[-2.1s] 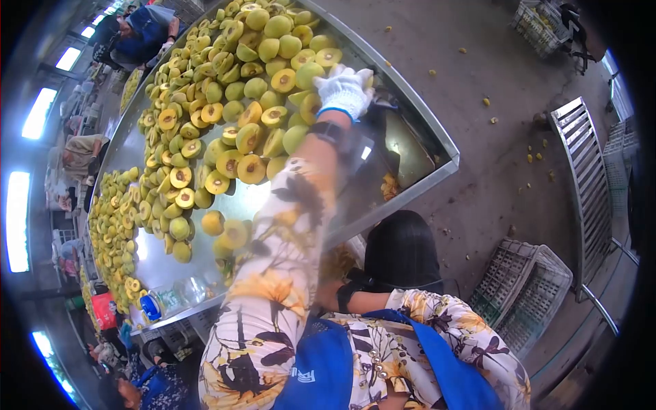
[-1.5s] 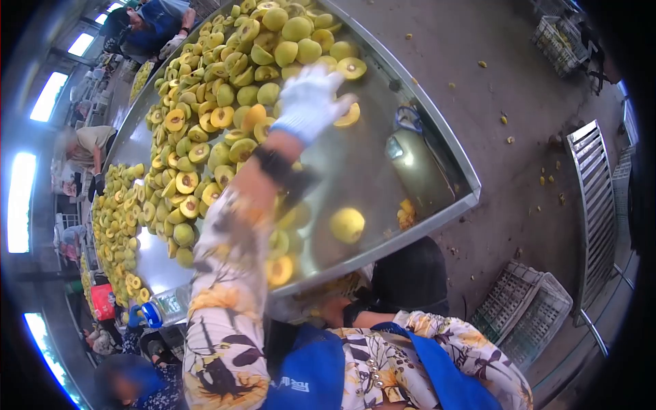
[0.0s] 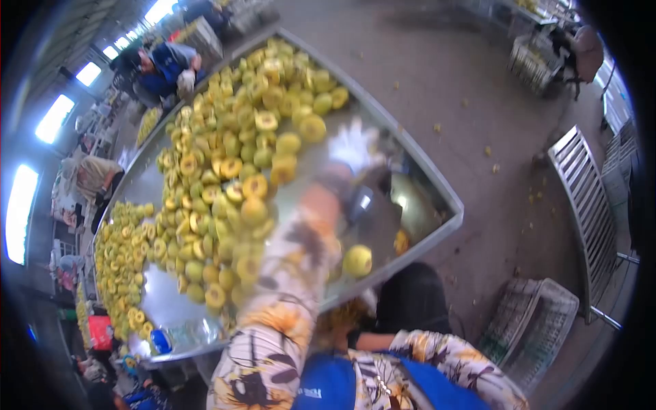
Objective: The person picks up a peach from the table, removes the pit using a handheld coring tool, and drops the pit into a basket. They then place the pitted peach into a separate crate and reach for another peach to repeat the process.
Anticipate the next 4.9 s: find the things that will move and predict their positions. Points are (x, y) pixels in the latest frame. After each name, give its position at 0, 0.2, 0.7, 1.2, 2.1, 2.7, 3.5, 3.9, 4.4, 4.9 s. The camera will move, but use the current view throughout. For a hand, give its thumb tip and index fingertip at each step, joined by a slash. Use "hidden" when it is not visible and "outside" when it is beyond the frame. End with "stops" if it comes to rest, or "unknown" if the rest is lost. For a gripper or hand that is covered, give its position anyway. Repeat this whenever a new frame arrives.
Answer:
wooden-handled coring tool: hidden hidden hidden (285, 352) (303, 349) (293, 347) (294, 354) (293, 361) (291, 370) (289, 370)
yellow-green peach half: hidden hidden hidden (260, 367) (282, 353) (275, 351) (277, 356) (282, 354) stops
left hand: (372, 159)/(370, 138) (365, 180)/(365, 165) (251, 326)/(216, 295) (281, 373)/(250, 365) (256, 347)/(278, 338) (253, 352)/(264, 336) (256, 345)/(273, 341) (260, 340)/(275, 340) (266, 339)/(280, 337) (267, 338)/(279, 339)
right hand: (326, 340)/(326, 339) (328, 340)/(328, 338) (337, 360)/(336, 354) (279, 366)/(276, 348) (297, 363)/(305, 345) (288, 357)/(292, 355) (306, 367)/(309, 361) (296, 375)/(298, 366) (292, 386)/(293, 381) (294, 386)/(292, 380)

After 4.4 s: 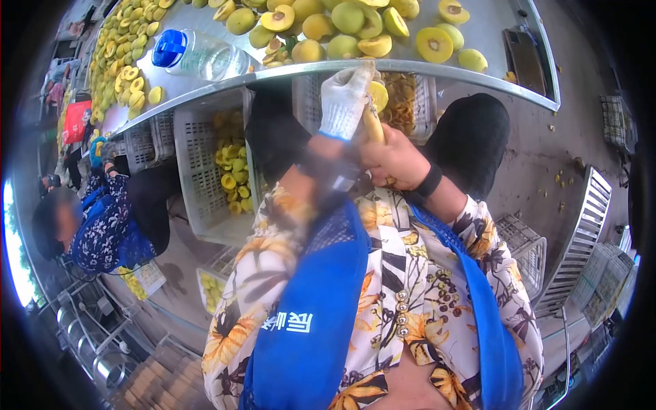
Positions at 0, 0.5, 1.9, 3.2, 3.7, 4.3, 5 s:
wooden-handled coring tool: (372, 123) (365, 124) (369, 119) (384, 71) (380, 83) (359, 103) (355, 110)
yellow-green peach half: (306, 51) (306, 51) hidden (353, 83) (357, 102) (341, 88) (344, 99)
left hand: (366, 64)/(376, 76) (358, 68)/(368, 80) (318, 43)/(299, 43) (316, 68)/(343, 63) (319, 57)/(358, 70) (299, 67)/(335, 66) (340, 66)/(349, 78)
right hand: (360, 149)/(363, 142) (358, 151)/(358, 143) (363, 138)/(368, 130) (355, 88)/(364, 79) (363, 99)/(366, 85) (363, 124)/(369, 104) (368, 133)/(372, 120)

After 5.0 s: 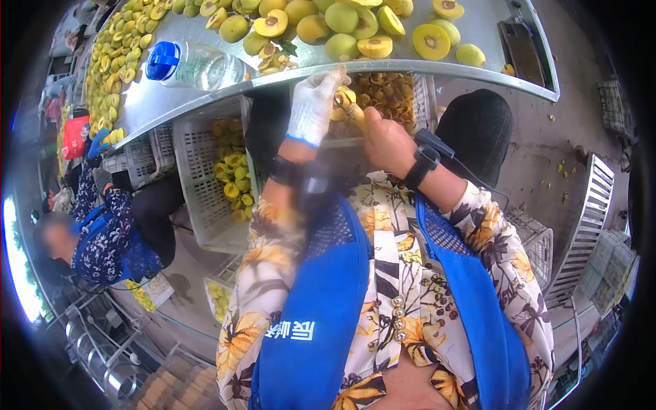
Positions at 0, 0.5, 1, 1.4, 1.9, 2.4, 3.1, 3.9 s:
wooden-handled coring tool: (355, 113) (350, 107) (355, 98) (351, 108) (351, 116) (354, 126) (337, 133) (385, 118)
yellow-green peach half: (342, 101) (341, 91) (344, 78) (347, 89) (344, 92) (351, 96) (336, 103) hidden
left hand: (337, 69)/(346, 80) (320, 62)/(337, 72) (309, 64)/(331, 60) (335, 63)/(345, 69) (326, 57)/(348, 72) (338, 66)/(353, 79) (317, 77)/(331, 84) (361, 48)/(342, 32)
right hand: (369, 135)/(372, 122) (355, 131)/(363, 122) (366, 121)/(369, 110) (362, 131)/(363, 122) (351, 141)/(352, 131) (350, 153)/(348, 147) (343, 162)/(335, 153) (376, 135)/(384, 115)

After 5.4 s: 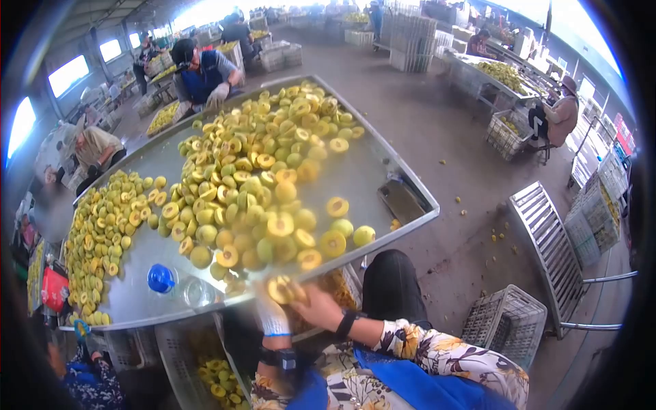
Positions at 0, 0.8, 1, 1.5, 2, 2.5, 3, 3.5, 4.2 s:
wooden-handled coring tool: (297, 292) (295, 299) (297, 301) (301, 304) (303, 309) (304, 314) (302, 318) (300, 321) (303, 312)
yellow-green peach half: (281, 289) (285, 292) (286, 293) (292, 288) (297, 294) (301, 295) (303, 297) (301, 300) (220, 332)
left hand: (255, 283)/(272, 274) (256, 286)/(276, 280) (260, 286)/(278, 280) (275, 279)/(286, 278) (281, 278)/(293, 281) (285, 282)/(294, 285) (285, 285)/(296, 288) (283, 289)/(292, 291) (211, 321)/(209, 321)
right hand: (293, 300)/(303, 294) (302, 315)/(310, 305) (305, 317)/(312, 309) (303, 318)/(308, 313) (302, 328)/(305, 324) (304, 331)/(304, 329) (303, 336)/(300, 331) (302, 339)/(299, 334) (304, 326)/(307, 325)

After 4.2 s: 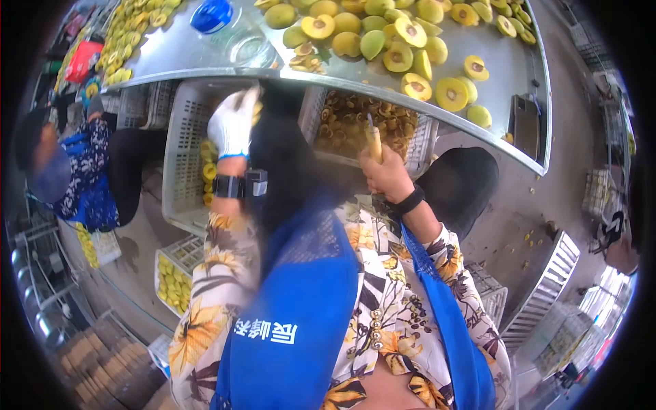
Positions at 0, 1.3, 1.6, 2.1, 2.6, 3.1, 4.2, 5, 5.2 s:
wooden-handled coring tool: (373, 139) (390, 116) (403, 119) (352, 152) (372, 132) (367, 139) (372, 138) (391, 120) (390, 108)
yellow-green peach half: (415, 87) (365, 120) (382, 119) (353, 119) (364, 115) (367, 119) (266, 107) hidden hidden
yellow-green peach half: (318, 27) (318, 27) (318, 27) (318, 27) (318, 27) (318, 27) (318, 27) (343, 58) (363, 113)
left hand: (251, 88)/(248, 89) (358, 104)/(373, 106) (368, 112)/(379, 116) (336, 93)/(353, 105) (353, 97)/(361, 94) (364, 96)/(373, 100) (268, 84)/(271, 88) (348, 56)/(337, 42) (358, 93)/(359, 92)
right hand: (362, 157)/(365, 157) (371, 125)/(385, 112) (380, 131)/(384, 122) (338, 164)/(348, 154) (366, 151)/(379, 147) (362, 161)/(369, 156) (361, 160)/(359, 154) (373, 132)/(389, 115) (366, 119)/(379, 103)

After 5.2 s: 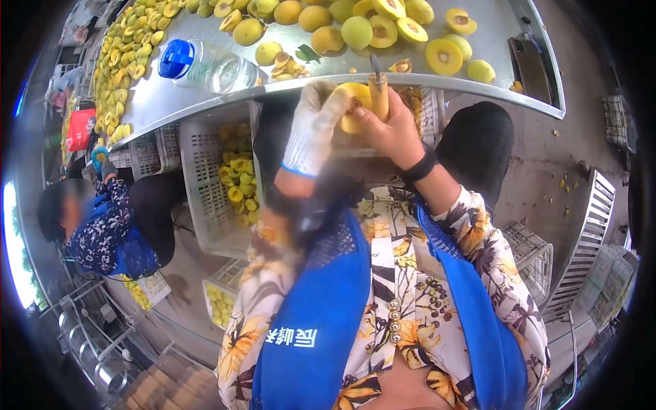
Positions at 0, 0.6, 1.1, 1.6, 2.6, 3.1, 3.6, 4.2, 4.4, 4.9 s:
wooden-handled coring tool: (378, 92) (366, 127) (360, 134) (368, 128) (369, 134) (370, 138) (351, 109) (381, 86) (362, 108) (356, 124)
yellow-green peach half: (269, 52) (269, 52) (269, 52) (269, 52) (269, 52) (289, 66) (321, 89) (354, 99) (336, 107) (348, 104)
left hand: (338, 89)/(341, 86) (332, 95)/(343, 83) (329, 88)/(345, 90) (342, 89)/(356, 86) (219, 128)/(221, 127) (277, 52)/(278, 38) (282, 65)/(320, 66) (320, 75)/(349, 73) (299, 78)/(334, 79) (330, 72)/(348, 86)
right hand: (356, 113)/(367, 90) (365, 147)/(379, 139) (367, 155)/(376, 148) (371, 154)/(379, 144) (368, 148)/(369, 140) (365, 155)/(374, 143) (351, 131)/(363, 119) (356, 103)/(363, 97) (354, 126)/(368, 113) (358, 146)/(367, 140)

